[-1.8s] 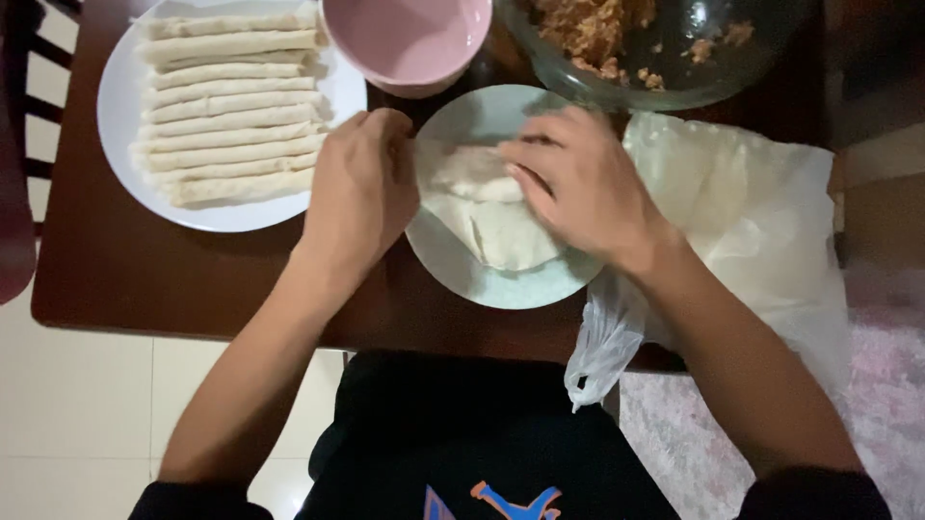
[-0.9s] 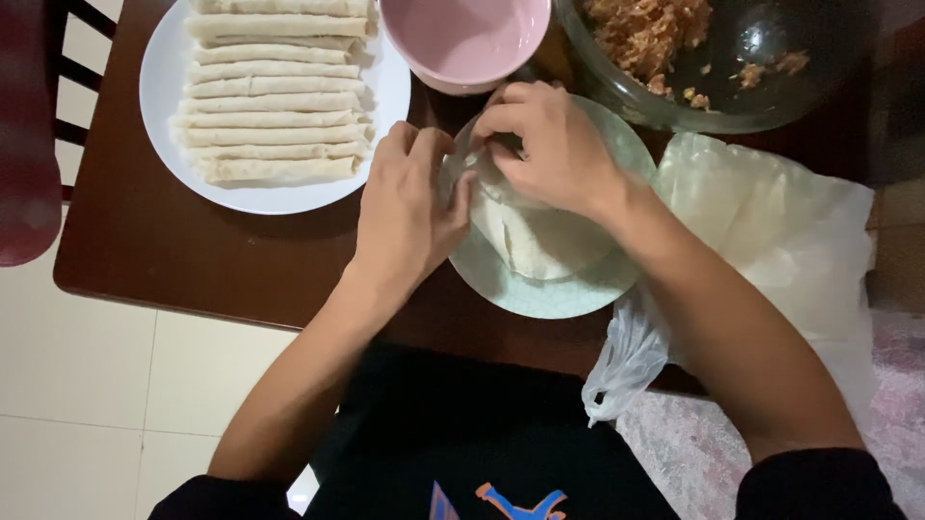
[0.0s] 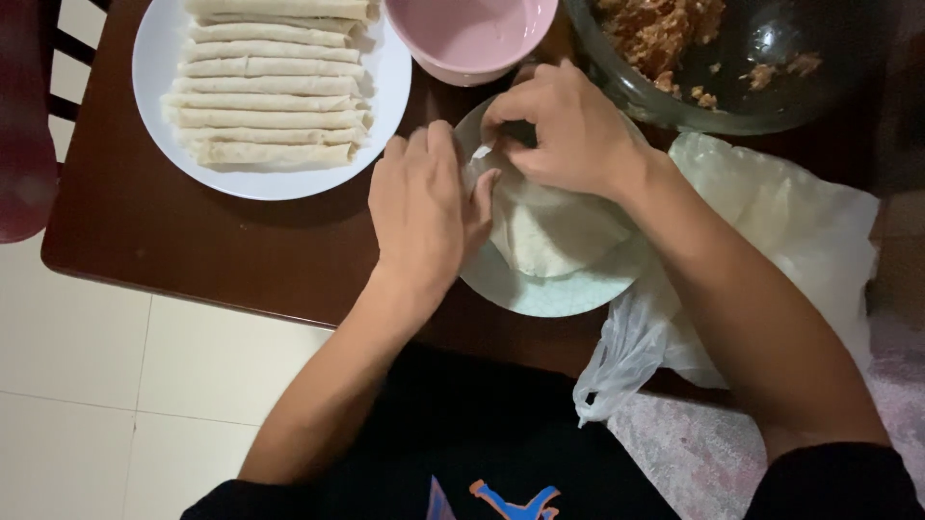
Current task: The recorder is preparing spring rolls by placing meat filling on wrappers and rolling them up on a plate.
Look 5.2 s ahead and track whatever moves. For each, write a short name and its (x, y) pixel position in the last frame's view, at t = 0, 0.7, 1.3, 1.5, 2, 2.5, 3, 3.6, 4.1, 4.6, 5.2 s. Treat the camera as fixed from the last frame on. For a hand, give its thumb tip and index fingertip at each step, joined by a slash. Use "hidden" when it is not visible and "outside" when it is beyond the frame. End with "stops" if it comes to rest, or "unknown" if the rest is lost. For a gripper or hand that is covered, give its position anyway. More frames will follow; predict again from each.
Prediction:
left hand: (492, 179)/(452, 154) (472, 187)/(465, 171) (476, 206)/(475, 159) (470, 225)/(474, 160) (499, 226)/(462, 149) (466, 233)/(451, 194) (465, 234)/(470, 195) (476, 265)/(474, 217) (474, 281)/(485, 211) (486, 260)/(482, 197) (496, 253)/(491, 184)
right hand: (504, 143)/(494, 132) (504, 135)/(490, 143) (518, 166)/(490, 151) (506, 169)/(487, 150) (510, 175)/(490, 156) (506, 160)/(490, 161) (511, 160)/(492, 157) (516, 178)/(499, 167) (507, 191)/(498, 181) (522, 165)/(516, 141) (506, 140)/(502, 127)

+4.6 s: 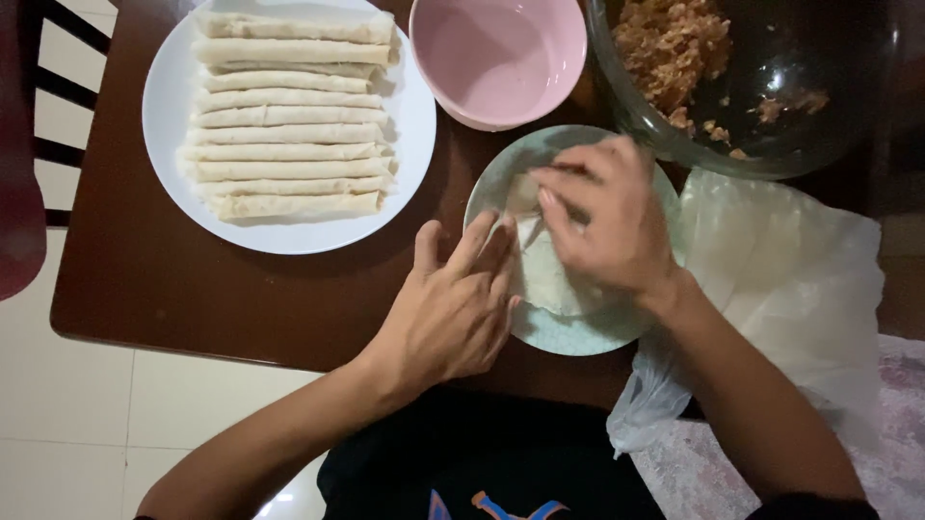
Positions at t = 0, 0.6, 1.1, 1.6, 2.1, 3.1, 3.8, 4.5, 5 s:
spring roll wrapper with meat filling: (567, 250) (573, 258) (576, 261) (580, 258) (582, 253) stops
left hand: (514, 301)/(509, 237) (525, 295)/(517, 225) (522, 301)/(517, 221) (510, 273)/(517, 221) (510, 246)/(511, 209) (527, 281)/(505, 236) (523, 289)/(526, 226) (535, 281)/(520, 215) (537, 280)/(520, 211)
right hand: (546, 202)/(540, 179) (530, 179)/(526, 165) (534, 190)/(528, 174) (533, 187)/(530, 170) (542, 179)/(538, 158) (535, 179)/(536, 161) (545, 167)/(544, 154) (553, 176)/(544, 162) (540, 176)/(533, 164)

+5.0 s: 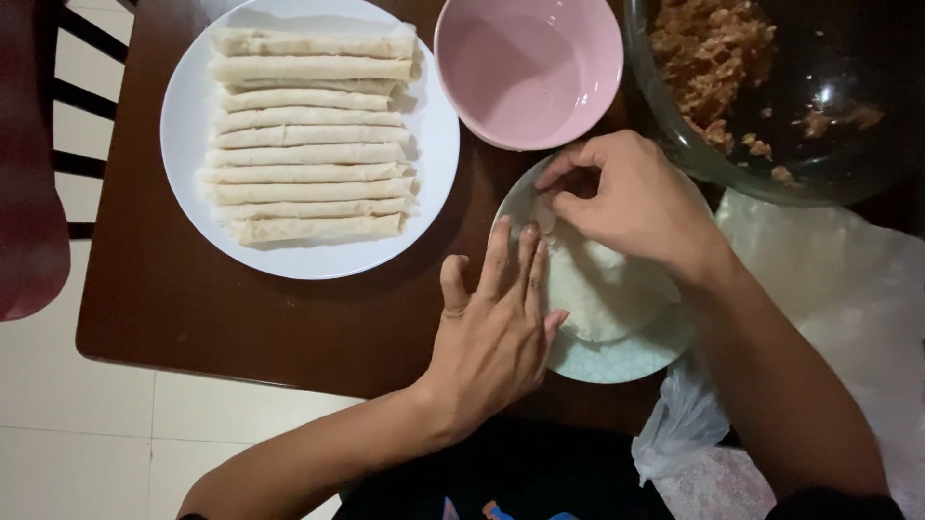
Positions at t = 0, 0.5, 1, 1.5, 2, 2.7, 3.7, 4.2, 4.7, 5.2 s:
spring roll wrapper with meat filling: (604, 276) (598, 277) (601, 282) (605, 281) (607, 277) (618, 272) (601, 281) (617, 297) stops
left hand: (554, 310)/(534, 238) (559, 307)/(535, 237) (561, 315)/(539, 238) (568, 328)/(542, 249) (528, 265)/(539, 224) (590, 266)/(598, 253) (637, 233)/(680, 210) (707, 261)/(714, 253) (706, 271)/(715, 265) (696, 263)/(720, 260)
right hand: (554, 200)/(546, 185) (555, 198)/(544, 182) (539, 201)/(547, 184) (550, 207)/(545, 191) (591, 211)/(575, 198) (690, 251)/(687, 228) (710, 255)/(716, 207) (685, 334)/(724, 316) (672, 326)/(704, 308) (682, 325)/(717, 302)

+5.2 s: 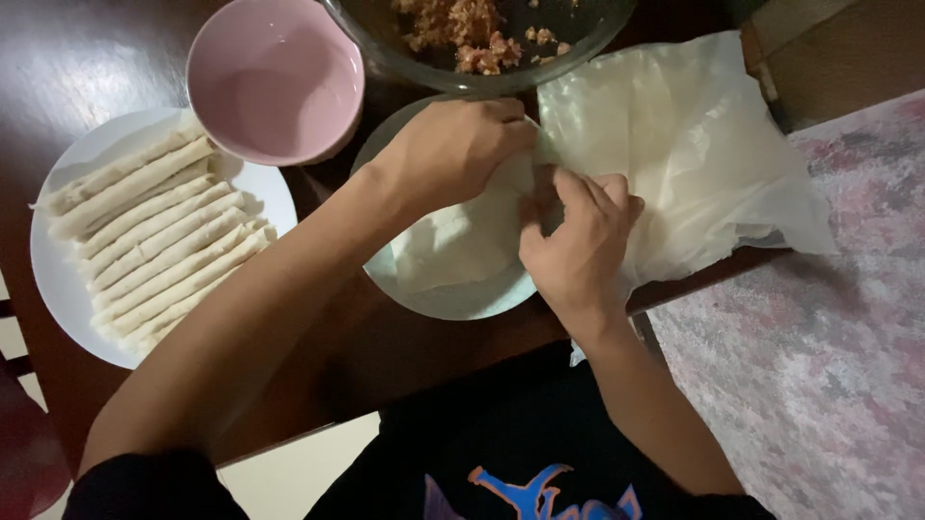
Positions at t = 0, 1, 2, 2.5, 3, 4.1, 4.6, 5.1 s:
spring roll wrapper with meat filling: (462, 224) (460, 226) (464, 228) (463, 231) (463, 230) (466, 221) (441, 219) (428, 217)
left hand: (505, 154)/(525, 140) (483, 180)/(503, 158) (502, 181)/(515, 157) (518, 189)/(523, 179) (504, 179)/(514, 168) (457, 177)/(503, 155) (372, 196)/(369, 180) (359, 204)/(358, 179)
right hand: (537, 213)/(550, 177) (540, 214)/(535, 199) (548, 214)/(553, 197) (547, 234)/(558, 193) (535, 205)/(552, 200) (564, 190)/(538, 164) (485, 164)/(473, 145) (474, 173)/(465, 156)

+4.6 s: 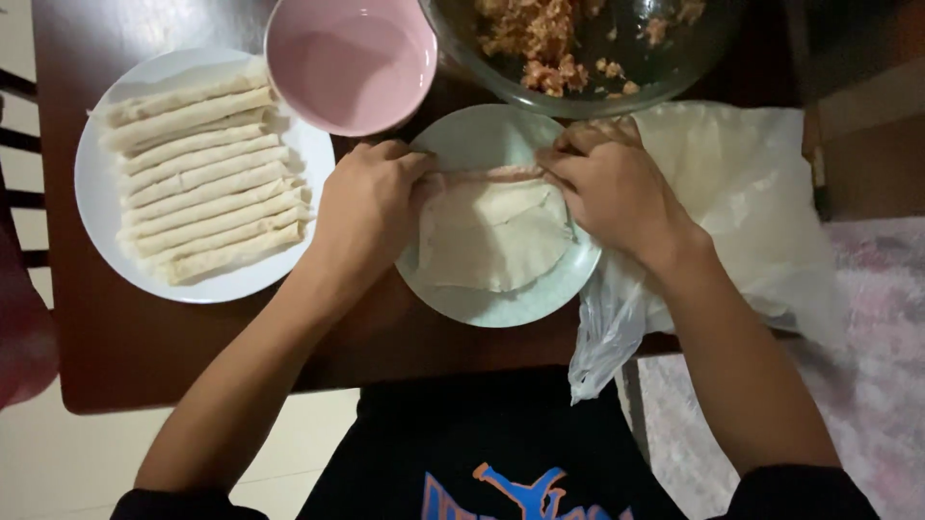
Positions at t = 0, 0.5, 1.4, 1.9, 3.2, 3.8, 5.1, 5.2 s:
spring roll wrapper with meat filling: (494, 220) (483, 214) (478, 223) (475, 230) (477, 229) (473, 235) (485, 235) (485, 235)
left hand: (437, 183)/(436, 166) (422, 187)/(428, 162) (418, 193)/(429, 165) (406, 213)/(434, 181) (416, 203)/(422, 167) (412, 225)/(437, 199) (411, 206)/(417, 194) (412, 212)/(415, 193)
right hand: (548, 177)/(540, 157) (536, 183)/(530, 166) (532, 179)/(531, 160) (529, 188)/(530, 172) (528, 205)/(535, 190) (528, 208)/(485, 189) (554, 205)/(551, 187) (556, 206)/(549, 190)

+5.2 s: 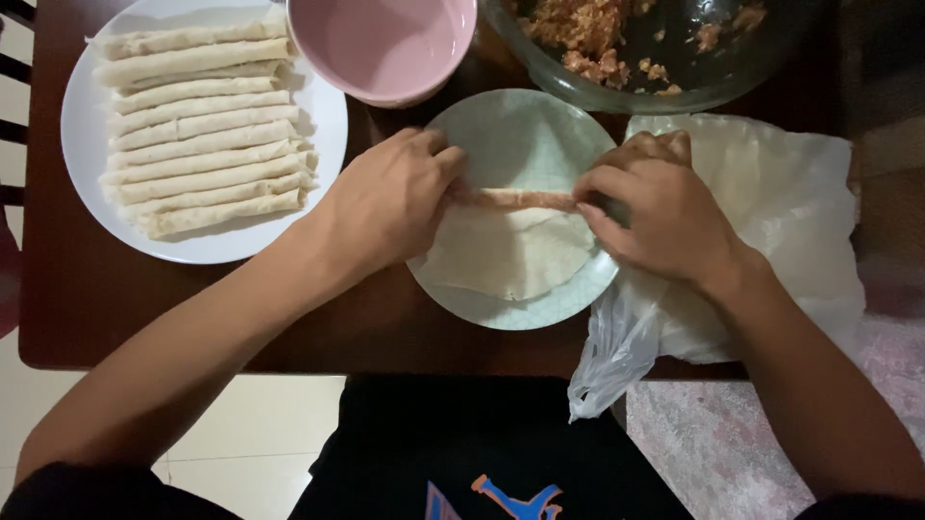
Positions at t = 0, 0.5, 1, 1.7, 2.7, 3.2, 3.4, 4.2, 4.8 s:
left hand: (439, 199)/(445, 179) (443, 214)/(454, 195) (488, 211)/(482, 186) (492, 194)/(497, 186) (444, 206)/(461, 185) (436, 257)/(455, 220) (425, 251)/(458, 214) (431, 239)/(452, 229) (433, 222)/(466, 198)
right hand: (586, 214)/(581, 197) (604, 223)/(587, 200) (561, 209)/(566, 177) (522, 199)/(519, 186) (582, 212)/(577, 194) (599, 240)/(574, 216) (593, 242)/(581, 220) (588, 230)/(580, 209) (573, 212)/(566, 195)

